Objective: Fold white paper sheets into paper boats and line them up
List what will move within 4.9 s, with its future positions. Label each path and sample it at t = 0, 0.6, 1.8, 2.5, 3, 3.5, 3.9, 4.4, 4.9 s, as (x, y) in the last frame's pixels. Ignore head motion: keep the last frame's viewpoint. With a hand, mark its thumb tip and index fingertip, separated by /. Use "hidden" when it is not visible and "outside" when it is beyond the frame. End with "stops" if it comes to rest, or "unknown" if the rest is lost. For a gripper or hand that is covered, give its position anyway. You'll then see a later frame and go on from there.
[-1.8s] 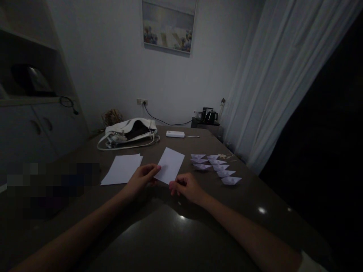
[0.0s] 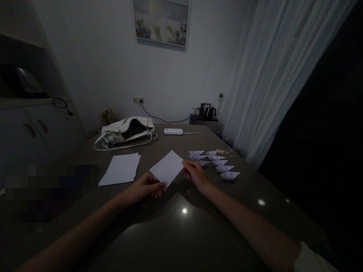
folded white paper sheet: (167, 168) (167, 194) (165, 199) (164, 192) (164, 193) (164, 193) (164, 192) (164, 192) (166, 195)
left hand: (168, 185)/(165, 193) (164, 178)/(167, 168) (167, 195)/(174, 186) (165, 188)/(170, 181) (165, 188)/(171, 182) (166, 189)/(171, 182) (165, 189)/(171, 181) (166, 189)/(171, 182) (168, 192)/(174, 187)
right hand: (183, 160)/(183, 173) (175, 174)/(181, 182) (178, 182)/(179, 181) (178, 176)/(179, 176) (174, 191)/(178, 189) (172, 198)/(174, 196) (174, 198)/(179, 196) (173, 196)/(176, 194) (177, 175)/(178, 176)

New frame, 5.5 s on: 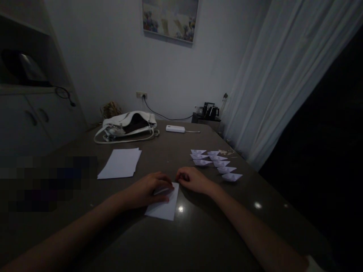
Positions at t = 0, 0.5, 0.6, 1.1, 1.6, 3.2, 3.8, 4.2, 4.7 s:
folded white paper sheet: (164, 202) (164, 202) (164, 202) (165, 202) (164, 203) (163, 188) (167, 188) (165, 184) (168, 183)
right hand: (181, 182)/(177, 182) (180, 185)/(174, 180) (180, 186)/(175, 182) (181, 184)/(175, 182) (180, 181)/(175, 181) (172, 177)/(174, 178) (171, 178)/(173, 175) stops

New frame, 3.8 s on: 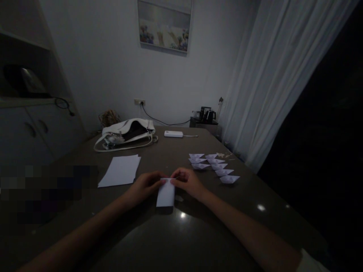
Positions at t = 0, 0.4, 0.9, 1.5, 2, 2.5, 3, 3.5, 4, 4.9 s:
folded white paper sheet: (166, 193) (165, 188) (167, 187) (167, 187) (169, 186) (169, 185) (169, 185) (169, 186) (168, 186) (169, 195)
left hand: (167, 181)/(169, 180) (166, 178)/(165, 177) (164, 176)/(165, 175) (164, 176)/(163, 174) (165, 177)/(164, 175) (165, 177)/(163, 176) (165, 177)/(163, 178) (165, 176)/(163, 178) (164, 176)/(162, 178) (165, 182)/(163, 183)
right hand: (170, 182)/(172, 179) (169, 182)/(170, 179) (170, 181)/(172, 180) (170, 181)/(172, 179) (171, 180)/(174, 179) (171, 179)/(174, 178) (171, 179)/(174, 178) (171, 179)/(173, 178) (173, 174)/(173, 178) (169, 183)/(172, 188)

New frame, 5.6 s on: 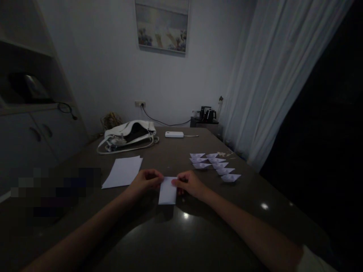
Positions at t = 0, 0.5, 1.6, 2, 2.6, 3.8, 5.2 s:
folded white paper sheet: (168, 190) (167, 187) (165, 183) (170, 192) (169, 197) (167, 199) (165, 201)
left hand: (165, 179)/(162, 180) (162, 176)/(160, 178) (161, 173)/(158, 174) (166, 179)/(162, 181) (168, 183)/(164, 185) (167, 185)/(162, 193) (164, 189)/(163, 191)
right hand: (171, 182)/(176, 188) (169, 185)/(175, 193) (168, 189)/(172, 196) (171, 182)/(177, 194) (172, 181)/(179, 196) (172, 185)/(178, 190) (173, 192)/(174, 191)

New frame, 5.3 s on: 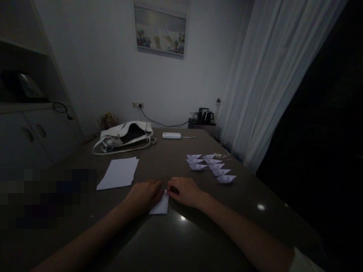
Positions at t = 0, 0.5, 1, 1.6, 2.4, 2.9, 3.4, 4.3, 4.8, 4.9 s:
right hand: (169, 193)/(170, 192) (169, 193)/(170, 193) (169, 204)/(170, 202) (166, 215)/(167, 211) (168, 213)/(169, 208) (167, 215)/(166, 211) (169, 198)/(169, 197) (171, 186)/(169, 185) (169, 193)/(170, 192) (170, 197)/(170, 195)

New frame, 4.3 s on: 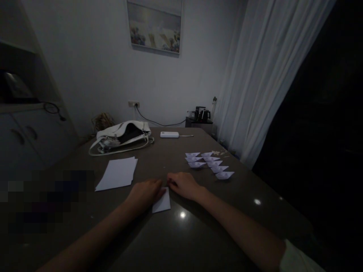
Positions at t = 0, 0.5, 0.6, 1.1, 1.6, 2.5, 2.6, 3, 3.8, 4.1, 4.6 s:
folded white paper sheet: (162, 200) (162, 201) (161, 201) (162, 202) (161, 201) (161, 202) (161, 202) (161, 201) (160, 189) (163, 178) (165, 180)
left hand: (163, 190)/(159, 190) (162, 190)/(159, 190) (162, 190)/(159, 190) (162, 190)/(159, 190) (163, 190)/(159, 190) (164, 190)/(160, 191) (163, 190)/(159, 191) (163, 190)/(160, 190) (163, 177)/(159, 183) (161, 171)/(159, 179) (164, 176)/(169, 177)
right hand: (170, 185)/(168, 183) (169, 192)/(170, 191) (170, 195)/(170, 194) (169, 200)/(170, 198) (170, 193)/(169, 193) (170, 186)/(169, 185) (170, 186)/(169, 184) (169, 191)/(168, 189) (169, 183)/(169, 182) (169, 178)/(173, 179) (170, 175)/(171, 176)

